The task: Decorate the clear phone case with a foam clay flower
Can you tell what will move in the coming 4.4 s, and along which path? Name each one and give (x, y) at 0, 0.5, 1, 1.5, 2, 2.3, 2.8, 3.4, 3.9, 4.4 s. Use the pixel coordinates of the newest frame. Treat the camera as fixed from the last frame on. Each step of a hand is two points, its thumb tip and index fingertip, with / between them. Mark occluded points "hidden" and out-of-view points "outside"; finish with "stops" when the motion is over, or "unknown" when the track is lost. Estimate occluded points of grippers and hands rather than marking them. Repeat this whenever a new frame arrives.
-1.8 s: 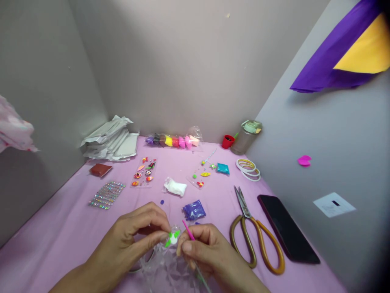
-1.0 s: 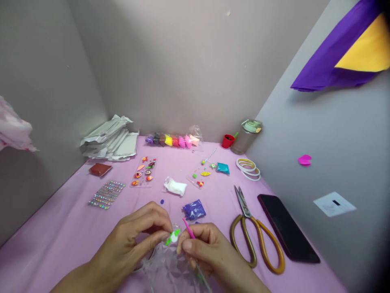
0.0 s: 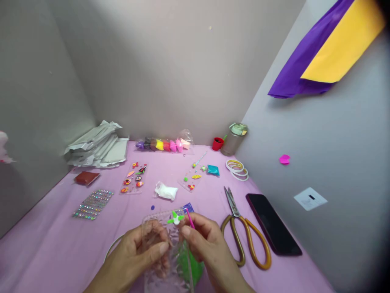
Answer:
clear phone case with clay flower: (167, 256) (163, 263) stops
pink sculpting tool: (191, 221) (194, 226) (194, 231) (189, 217) stops
left hand: (170, 241)/(167, 246) (170, 245)/(168, 246) (169, 248)/(168, 250) stops
right hand: (180, 225)/(179, 231) (187, 224)/(181, 221) (187, 228)/(178, 227) (186, 220)/(181, 225) (182, 223)/(183, 235) stops

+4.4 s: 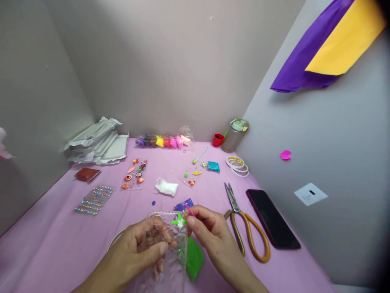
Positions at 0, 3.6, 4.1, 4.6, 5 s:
clear phone case with clay flower: (163, 258) (163, 237) (166, 249) stops
left hand: (171, 243)/(170, 244) (166, 235)/(167, 237) (174, 238)/(171, 241) stops

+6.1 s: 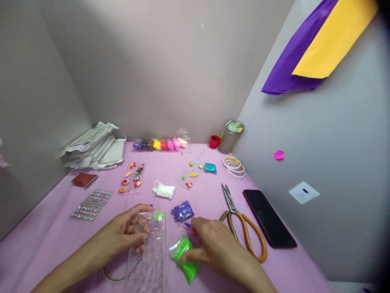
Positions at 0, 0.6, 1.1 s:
clear phone case with clay flower: (148, 254) (145, 263) (145, 263)
pink sculpting tool: (192, 229) (181, 241) (181, 233)
green foam clay packet: (187, 257) (177, 243) (177, 237)
left hand: (152, 233)/(156, 211) (152, 223)/(156, 225) (162, 232)/(161, 240)
right hand: (182, 258)/(194, 244) (180, 262)/(180, 244) (178, 254)/(177, 239)

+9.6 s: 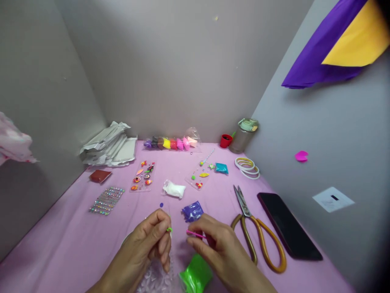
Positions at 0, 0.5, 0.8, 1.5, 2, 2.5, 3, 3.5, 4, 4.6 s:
small pinch of green clay: (169, 230) (171, 229) (169, 230) (168, 228) (168, 226) (159, 231) (151, 235) (157, 229) (165, 224) (166, 224)
left hand: (171, 218)/(167, 235) (176, 230)/(169, 233) (174, 229)/(168, 220) (170, 222)/(168, 237) (176, 228)/(176, 233) (167, 226)/(162, 243) (158, 212)/(149, 248) (161, 212)/(154, 237) (168, 221)/(166, 225) (171, 224)/(168, 223)
right hand: (190, 240)/(186, 243) (184, 239)/(190, 252) (187, 238)/(192, 251) (188, 235)/(195, 253) (190, 233)/(196, 252) stops

